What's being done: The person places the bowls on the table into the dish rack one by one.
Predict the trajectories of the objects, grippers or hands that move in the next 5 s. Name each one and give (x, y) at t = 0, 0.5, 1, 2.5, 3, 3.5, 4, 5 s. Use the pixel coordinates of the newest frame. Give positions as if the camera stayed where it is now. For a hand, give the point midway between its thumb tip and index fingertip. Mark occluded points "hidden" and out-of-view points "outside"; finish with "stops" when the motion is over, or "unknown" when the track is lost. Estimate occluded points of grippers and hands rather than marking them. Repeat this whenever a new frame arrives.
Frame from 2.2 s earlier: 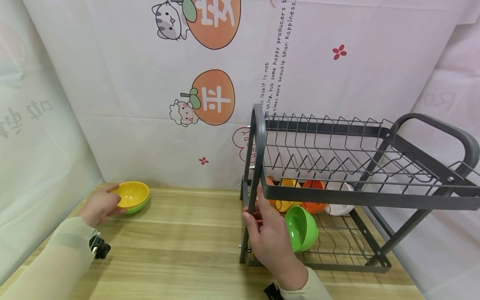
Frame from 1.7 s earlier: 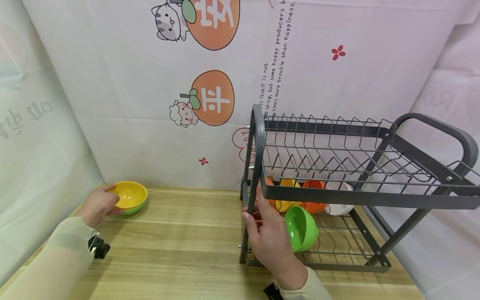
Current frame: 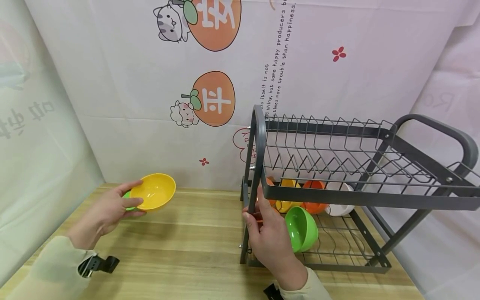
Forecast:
yellow plastic bowl: (154, 192) (177, 207) (198, 226) (229, 253) (242, 253) (303, 240) (349, 228) (333, 229)
left hand: (148, 191) (171, 203) (193, 219) (221, 241) (234, 240) (240, 213) (255, 217) (255, 215)
right hand: (256, 200) (256, 200) (256, 200) (242, 245) (256, 245) (317, 233) (361, 226) (335, 234)

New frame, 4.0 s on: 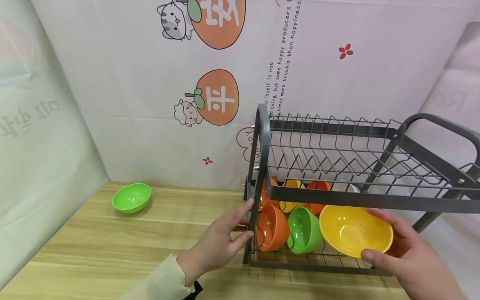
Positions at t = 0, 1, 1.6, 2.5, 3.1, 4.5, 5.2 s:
yellow plastic bowl: (355, 230) (339, 230) (333, 230) (332, 231) (332, 230) (337, 233) (337, 233)
left hand: (258, 218) (259, 215) (259, 215) (259, 216) (258, 215) (259, 217) (226, 197)
right hand: (367, 228) (340, 235) (333, 234) (337, 231) (338, 231) (288, 213) (255, 208)

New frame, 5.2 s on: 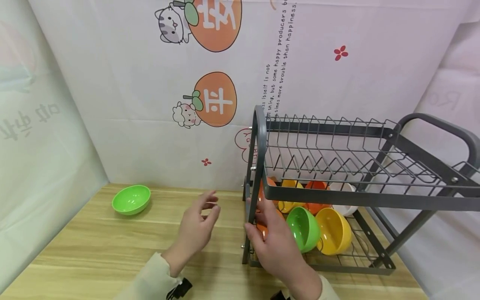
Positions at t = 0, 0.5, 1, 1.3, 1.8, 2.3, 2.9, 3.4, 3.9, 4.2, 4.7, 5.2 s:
green plastic bowl: (131, 200) (131, 200) (131, 200) (131, 200) (131, 200) (133, 200) (144, 203) (153, 206) (163, 210) (172, 212) (186, 217) (198, 226)
left hand: (224, 197) (192, 192) (131, 181) (101, 196) (112, 203) (122, 202) (136, 204) (145, 208) (156, 211) (166, 211) (180, 214) (193, 223)

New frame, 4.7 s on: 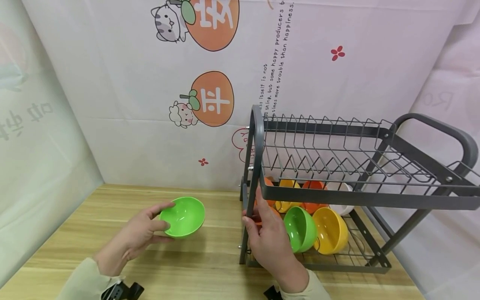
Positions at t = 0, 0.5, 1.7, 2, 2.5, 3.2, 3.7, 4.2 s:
green plastic bowl: (183, 217) (195, 227) (222, 252) (229, 256) (286, 266) (375, 244) (364, 233) (354, 230)
left hand: (177, 215) (190, 223) (214, 245) (219, 241) (237, 211) (254, 212) stops
right hand: (255, 203) (255, 204) (236, 245) (243, 248) (299, 263) (376, 249) (364, 238) (359, 229)

